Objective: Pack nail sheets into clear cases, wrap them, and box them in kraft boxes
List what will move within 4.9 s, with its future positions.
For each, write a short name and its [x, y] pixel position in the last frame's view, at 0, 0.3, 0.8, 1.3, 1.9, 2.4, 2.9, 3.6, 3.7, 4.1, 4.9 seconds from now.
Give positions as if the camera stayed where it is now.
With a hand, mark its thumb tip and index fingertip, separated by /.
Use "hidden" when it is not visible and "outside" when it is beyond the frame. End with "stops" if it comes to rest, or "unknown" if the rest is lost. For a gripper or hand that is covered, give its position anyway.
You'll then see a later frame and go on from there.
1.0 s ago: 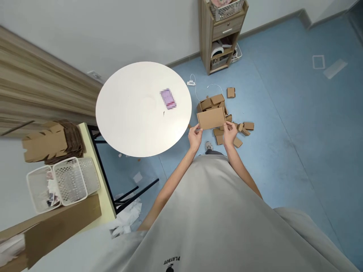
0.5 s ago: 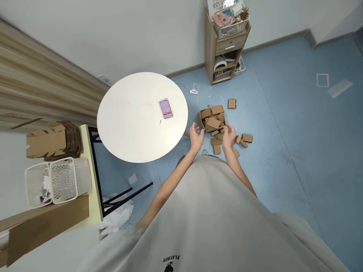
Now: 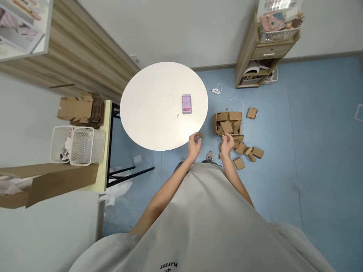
clear hinged plastic case: hidden hidden hidden hidden hidden hidden [38, 146] [21, 159] [14, 161] [7, 167] outside
left hand: [199, 138]/[198, 132] [180, 139]/[179, 133] [125, 148]/[120, 143] [91, 158]/[87, 156] [73, 149]/[73, 147] [81, 148]/[82, 148] [75, 147]/[77, 146] [67, 150]/[74, 144] [64, 151]/[71, 144] [58, 155]/[67, 147] [30, 157]/[43, 147]
right hand: [226, 136]/[225, 134] [203, 130]/[204, 128] [134, 140]/[139, 136] [90, 148]/[96, 145] [74, 139]/[77, 138] [85, 142]/[92, 138] [63, 136]/[76, 137] [58, 155]/[72, 147] [56, 155]/[70, 147] [55, 157]/[70, 148] [37, 139]/[56, 131]

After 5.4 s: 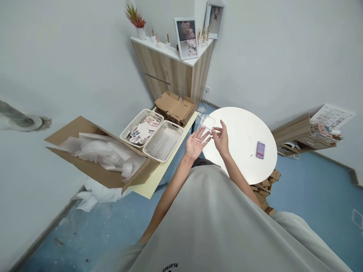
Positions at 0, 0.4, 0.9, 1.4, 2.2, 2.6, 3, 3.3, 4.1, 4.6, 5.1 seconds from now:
clear hinged plastic case: [206, 128] [202, 121] [210, 133] [212, 136] [210, 138] stops
pink nail sheet: hidden hidden hidden hidden hidden hidden [147, 125] [164, 125] [192, 129] [182, 131] [186, 131]
left hand: [196, 130]/[204, 127] [196, 126]/[201, 122] [191, 128]/[195, 127] [189, 126]/[193, 125] [160, 143]/[162, 139] [156, 151]/[157, 147] [158, 147]/[159, 143] [163, 136]/[166, 135] [193, 133]/[192, 134] [183, 134]/[183, 136] [187, 135]/[186, 136]
right hand: [212, 129]/[219, 121] [207, 124]/[206, 125] [213, 134]/[213, 135] [216, 138]/[215, 138] [146, 131]/[147, 128] [147, 141]/[144, 134] [144, 131]/[146, 126] [166, 122]/[167, 128] [195, 127]/[195, 127] [187, 128]/[185, 125] [193, 128]/[192, 126]

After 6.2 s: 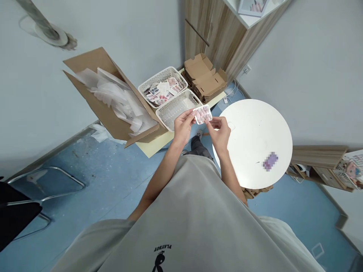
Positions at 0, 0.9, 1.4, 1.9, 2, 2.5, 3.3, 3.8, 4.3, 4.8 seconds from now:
pink nail sheet: [202, 114] [207, 116] [213, 119] [215, 117] [215, 117] [217, 121] [209, 123] [213, 122] [218, 124] [219, 123]
left hand: [196, 111]/[195, 110] [201, 112]/[200, 110] [210, 113]/[210, 113] [211, 114]/[207, 113] [212, 115]/[208, 113] [212, 116]/[209, 112] [207, 120]/[203, 113] [211, 119]/[208, 113] [216, 120]/[212, 114] [218, 120]/[213, 113]
right hand: [206, 120]/[211, 119] [200, 123]/[209, 113] [217, 122]/[212, 119] [218, 124]/[221, 118] [214, 126]/[219, 119] [217, 126]/[215, 122] [217, 124]/[213, 128] [222, 125]/[216, 127] [227, 126]/[220, 129] [228, 126]/[220, 128]

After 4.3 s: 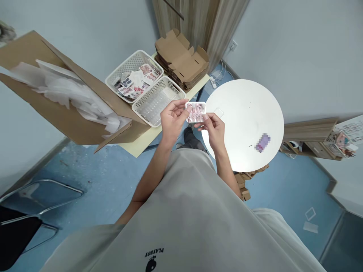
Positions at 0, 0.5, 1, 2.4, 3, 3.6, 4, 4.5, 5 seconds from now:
clear hinged plastic case: [220, 112] [220, 112] [220, 112] [220, 112] [214, 118] stops
pink nail sheet: [196, 112] [196, 111] [203, 109] [209, 123] [207, 127] [211, 123] [214, 120] [218, 118] [217, 118]
left hand: [191, 108]/[187, 101] [194, 107]/[189, 100] [201, 107]/[198, 98] [207, 117]/[207, 116] [209, 119]/[209, 118] [215, 119]/[211, 122] [217, 118]/[212, 120] [212, 107]/[208, 107] [198, 91]/[194, 88]
right hand: [204, 114]/[199, 117] [205, 113]/[200, 116] [212, 109]/[207, 114] [215, 120]/[214, 124] [215, 122]/[214, 122] [218, 120]/[220, 121] [217, 118]/[214, 126] [218, 120]/[219, 122] [211, 101]/[213, 102]

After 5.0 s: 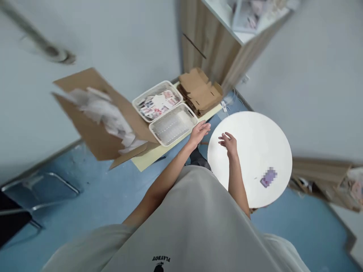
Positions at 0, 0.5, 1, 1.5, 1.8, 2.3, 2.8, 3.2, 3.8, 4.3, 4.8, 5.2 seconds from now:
white foam wrapping sheet: hidden hidden [121, 121] [115, 120] [192, 125] [239, 159] [240, 163] [234, 162] [234, 161] [237, 161] stops
left hand: [211, 124]/[208, 119] [113, 131]/[119, 124] [114, 142]/[121, 136] [116, 133]/[116, 126] [149, 109]/[154, 104] [245, 135]/[240, 120] [247, 157]/[239, 145] [230, 163]/[227, 161] [227, 153]/[225, 154] [234, 153]/[231, 151] [234, 146]/[233, 147] [237, 146]/[236, 147]
right hand: [222, 132]/[223, 132] [135, 124]/[140, 115] [120, 131]/[121, 128] [112, 93]/[125, 85] [223, 122]/[229, 118] [253, 180]/[252, 178] [247, 183]/[242, 181] [237, 178]/[236, 179] [243, 169]/[240, 169] [246, 166]/[245, 167] [249, 166]/[247, 166] [251, 161]/[249, 163]

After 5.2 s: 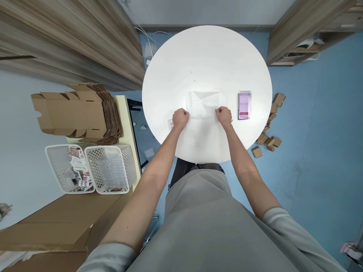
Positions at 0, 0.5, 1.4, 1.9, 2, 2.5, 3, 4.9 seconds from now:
clear hinged plastic case: [171, 124] [174, 126] [178, 130] [203, 138] [204, 138] [204, 139] hidden hidden
pink nail sheet: [171, 124] [174, 126] [178, 130] [203, 138] [204, 138] [204, 139] hidden hidden
left hand: [186, 113]/[187, 115] [187, 117]/[187, 117] [178, 137]/[176, 124] [201, 145]/[204, 133] [202, 145]/[204, 133] [202, 145]/[204, 132] [197, 139]/[196, 138] [200, 146]/[197, 145]
right hand: [217, 109]/[216, 112] [216, 112]/[216, 115] [215, 138]/[214, 139] [223, 137]/[223, 137] [222, 139]/[223, 138] [216, 142]/[215, 144] [198, 145]/[195, 144] [212, 148]/[202, 141]

